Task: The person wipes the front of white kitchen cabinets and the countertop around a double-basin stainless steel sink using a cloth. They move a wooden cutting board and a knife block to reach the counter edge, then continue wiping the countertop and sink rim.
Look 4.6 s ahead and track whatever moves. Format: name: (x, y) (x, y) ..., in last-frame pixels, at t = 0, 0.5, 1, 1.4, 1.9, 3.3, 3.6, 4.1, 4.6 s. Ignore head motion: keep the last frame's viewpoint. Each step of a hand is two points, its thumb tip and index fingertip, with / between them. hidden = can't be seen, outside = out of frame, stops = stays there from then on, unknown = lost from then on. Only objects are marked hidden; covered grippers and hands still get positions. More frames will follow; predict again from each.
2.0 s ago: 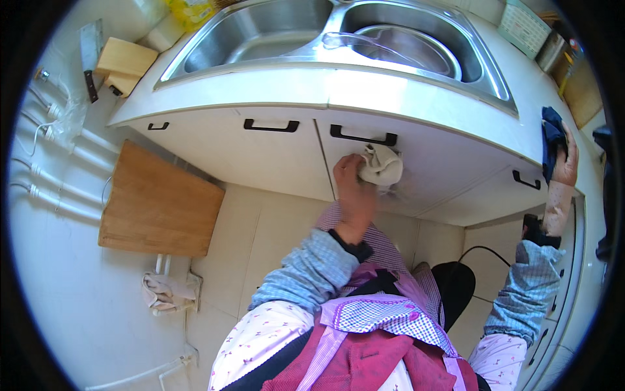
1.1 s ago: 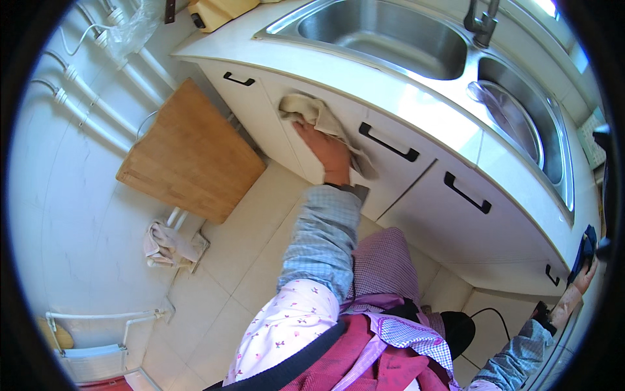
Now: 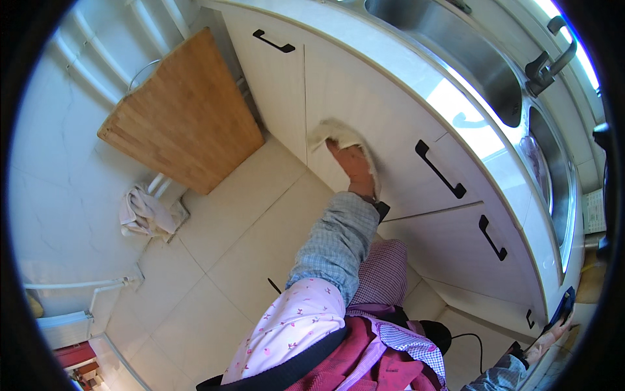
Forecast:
beige cleaning cloth: (341, 137) (342, 161) (314, 143) (376, 202) (385, 166) (363, 115) (363, 128) (364, 147) (283, 88)
dark blue cloth: (563, 307) hidden hidden hidden hidden (560, 289) (561, 284) (564, 241) (558, 239)
left hand: (344, 138)/(333, 129) (333, 146)/(334, 137) (313, 135)/(313, 129) (366, 187)/(367, 181) (385, 170)/(377, 159) (379, 134)/(372, 110) (385, 145)/(374, 128) (371, 160)/(366, 144) (284, 88)/(292, 80)

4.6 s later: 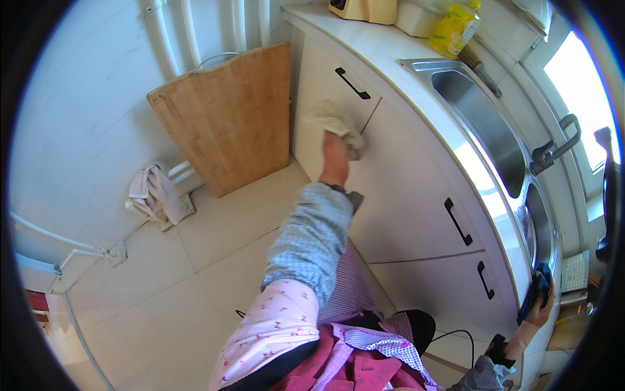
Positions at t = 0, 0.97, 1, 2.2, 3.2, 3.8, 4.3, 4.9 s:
beige cleaning cloth: (337, 124) (313, 75) (311, 80) (318, 179) (336, 109) (338, 119) (367, 235) (437, 283)
dark blue cloth: (536, 291) hidden hidden hidden (540, 300) (536, 297) (533, 293) (530, 320)
left hand: (340, 125)/(346, 119) (327, 89)/(324, 78) (325, 91)/(321, 81) (329, 186)/(326, 181) (348, 127)/(346, 114) (351, 130)/(345, 117) (367, 220)/(374, 225) (437, 277)/(441, 277)

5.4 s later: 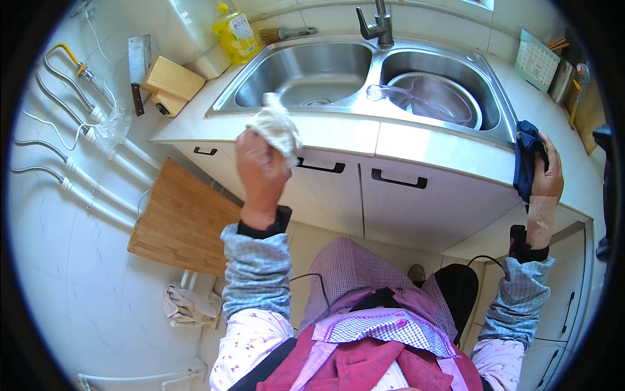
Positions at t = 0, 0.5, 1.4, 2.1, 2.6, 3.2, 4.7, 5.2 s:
beige cleaning cloth: (276, 128) (316, 106) (262, 107) (292, 118) (213, 116) (240, 167) (240, 132) (189, 132)
dark blue cloth: (527, 157) (527, 159) (526, 156) (498, 150) (505, 172) (492, 167) (433, 155) (440, 147)
left hand: (281, 138)/(282, 122) (312, 129)/(308, 130) (258, 119)/(258, 120) (289, 131)/(285, 130) (208, 128)/(203, 129) (223, 169)/(232, 174) (233, 154)/(233, 145) (185, 149)/(185, 145)
right hand: (542, 152)/(543, 132) (540, 154)/(541, 135) (538, 148)/(540, 131) (512, 137)/(503, 114) (519, 161)/(514, 139) (504, 143)/(501, 125) (437, 177)/(435, 146) (443, 178)/(444, 144)

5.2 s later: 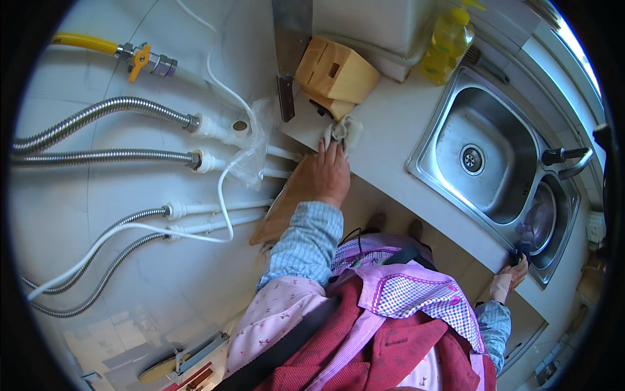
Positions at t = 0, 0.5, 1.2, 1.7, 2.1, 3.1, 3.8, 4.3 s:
beige cleaning cloth: (344, 132) (303, 114) (329, 139) (377, 117) (386, 107) (401, 129) (383, 144) (394, 90)
left hand: (343, 158)/(338, 147) (309, 127)/(300, 118) (331, 159)/(330, 145) (370, 139)/(371, 125) (379, 132)/(380, 113) (388, 149)/(396, 134) (365, 165)/(374, 150) (394, 107)/(395, 93)

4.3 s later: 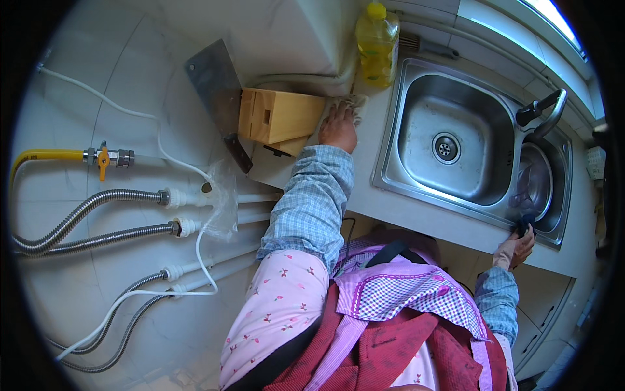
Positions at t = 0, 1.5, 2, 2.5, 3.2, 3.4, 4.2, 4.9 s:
beige cleaning cloth: (347, 107) (339, 115) (361, 124) (352, 164) (331, 153) (333, 141) (342, 119) (364, 110)
left hand: (351, 124)/(348, 109) (340, 135)/(338, 119) (360, 144)/(362, 124) (347, 188)/(351, 172) (349, 185)/(337, 154) (351, 156)/(341, 131) (359, 140)/(354, 118) (377, 126)/(377, 107)

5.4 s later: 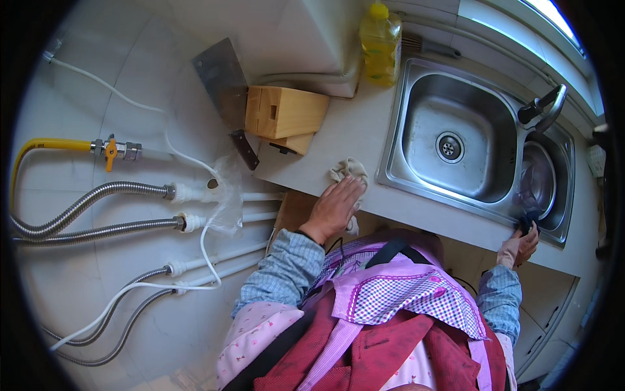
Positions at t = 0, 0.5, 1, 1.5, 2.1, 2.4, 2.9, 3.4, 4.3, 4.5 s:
beige cleaning cloth: (349, 177) (340, 142) (278, 169) (288, 176) (311, 170) (340, 174) (281, 169) (364, 146) (354, 141) (345, 167)
left hand: (355, 207)/(362, 185) (353, 157)/(350, 136) (291, 174)/(280, 163) (303, 185)/(293, 172) (324, 189)/(322, 174) (338, 195)/(340, 180) (295, 180)/(289, 167) (365, 167)/(371, 150) (355, 166)/(363, 151) (348, 185)/(356, 171)

